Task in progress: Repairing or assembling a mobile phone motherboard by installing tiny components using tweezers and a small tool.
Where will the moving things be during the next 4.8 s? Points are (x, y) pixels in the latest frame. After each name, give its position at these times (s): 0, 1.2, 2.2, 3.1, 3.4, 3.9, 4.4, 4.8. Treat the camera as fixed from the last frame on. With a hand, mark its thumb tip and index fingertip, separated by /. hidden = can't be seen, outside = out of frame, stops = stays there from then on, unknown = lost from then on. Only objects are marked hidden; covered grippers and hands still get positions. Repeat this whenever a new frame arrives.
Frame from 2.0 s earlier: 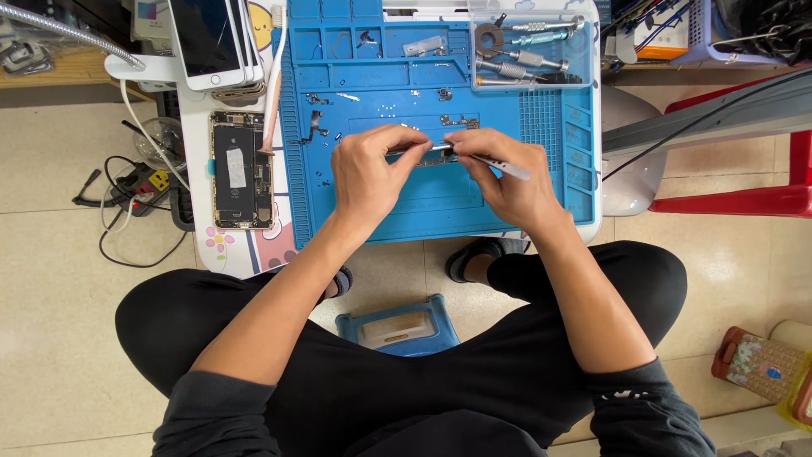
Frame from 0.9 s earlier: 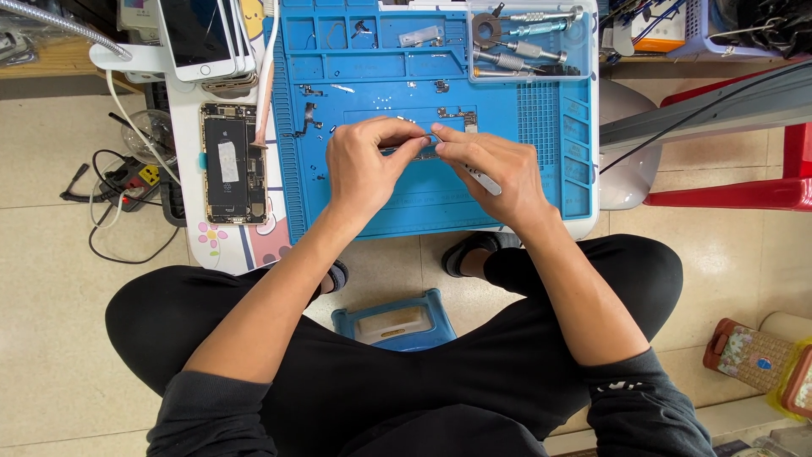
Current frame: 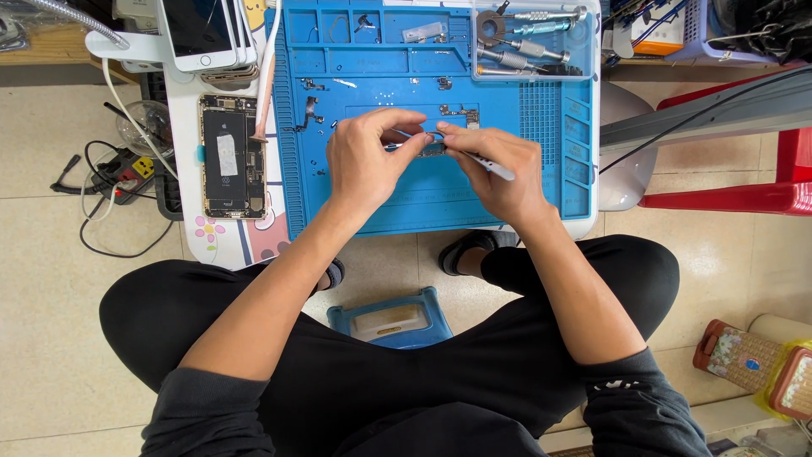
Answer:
metal tweezers: (487, 164) (452, 170) (449, 171) (451, 171) (452, 172) (451, 171) (450, 171) (466, 179)
left hand: (422, 135)/(425, 119) (419, 121)/(424, 142) (419, 121)/(422, 147) stops
right hand: (448, 146)/(439, 147) (427, 162)/(425, 159) (425, 162)/(423, 158) (426, 162)/(423, 159) (427, 161)/(423, 157) (425, 162)/(423, 158) (425, 162)/(422, 160) (437, 170)/(437, 169)

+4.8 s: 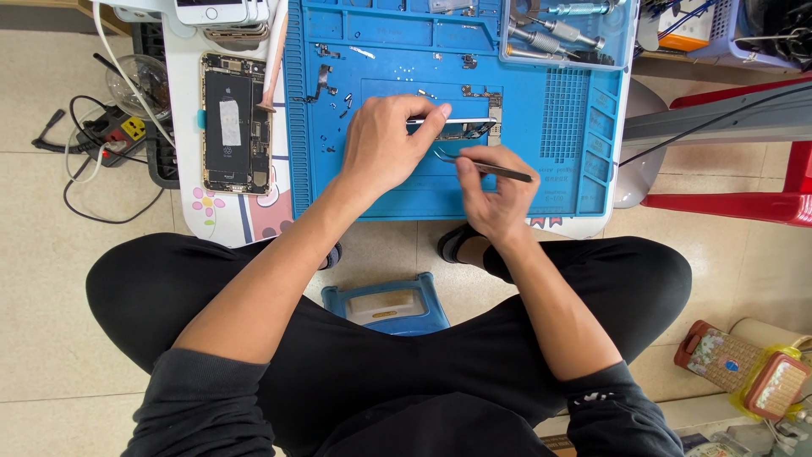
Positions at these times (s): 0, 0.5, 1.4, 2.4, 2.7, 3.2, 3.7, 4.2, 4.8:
phone with white-edged screen: (445, 127) (449, 123) (442, 127) (442, 123) (433, 125) (427, 125) (424, 125) (423, 125) (418, 126)
metal tweezers: (487, 168) (560, 118) (533, 147) stops
silver precision screwdriver: (568, 33) (568, 33) (568, 33) (504, 119) (457, 137) (458, 120) (449, 118) stops
left hand: (447, 103)/(443, 130) (456, 106)/(439, 127) (412, 140)/(426, 115) (413, 134)/(426, 119) (409, 135)/(424, 121) (410, 136)/(422, 125) (409, 133)/(415, 129) stops
right hand: (459, 156)/(459, 154) (553, 129)/(547, 113) (600, 39)/(597, 32) (503, 108)/(508, 111) (448, 137)/(455, 139) (440, 116)/(447, 120) (433, 114)/(448, 118) (432, 114)/(447, 119) (425, 112)/(449, 119)

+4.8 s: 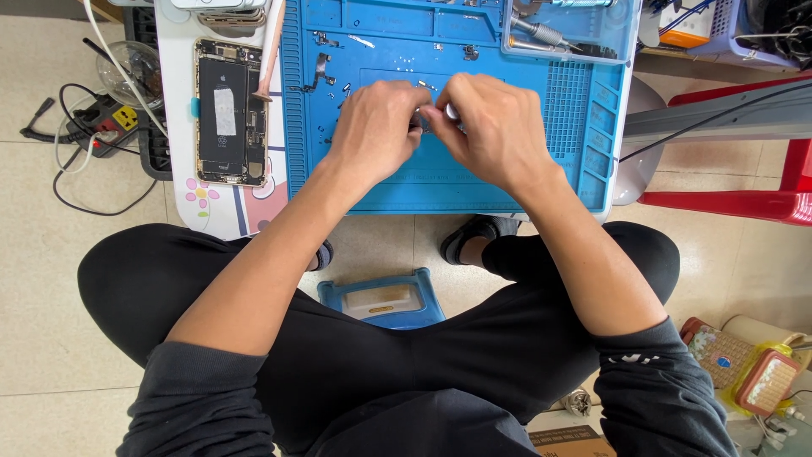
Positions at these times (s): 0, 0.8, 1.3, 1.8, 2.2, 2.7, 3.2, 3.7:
phone with white-edged screen: (420, 118) (415, 117) (415, 113) (416, 115) (416, 115) (435, 118) (447, 115) (448, 116)
silver precision screwdriver: (452, 114) hidden hidden hidden hidden hidden outside (578, 20)
left hand: (410, 123)/(412, 124) (410, 123)/(405, 122) (407, 124)/(404, 120) (409, 121)/(407, 120) (407, 124)/(411, 117) (420, 133)/(426, 113) (425, 129)/(424, 112) (431, 128)/(421, 122)
right hand: (429, 104)/(454, 111) (431, 99)/(433, 96) (435, 101)/(434, 96) (422, 92)/(435, 89) (431, 96)/(425, 90) (465, 88)/(453, 80) (628, 5)/outside (592, 29)/(589, 21)

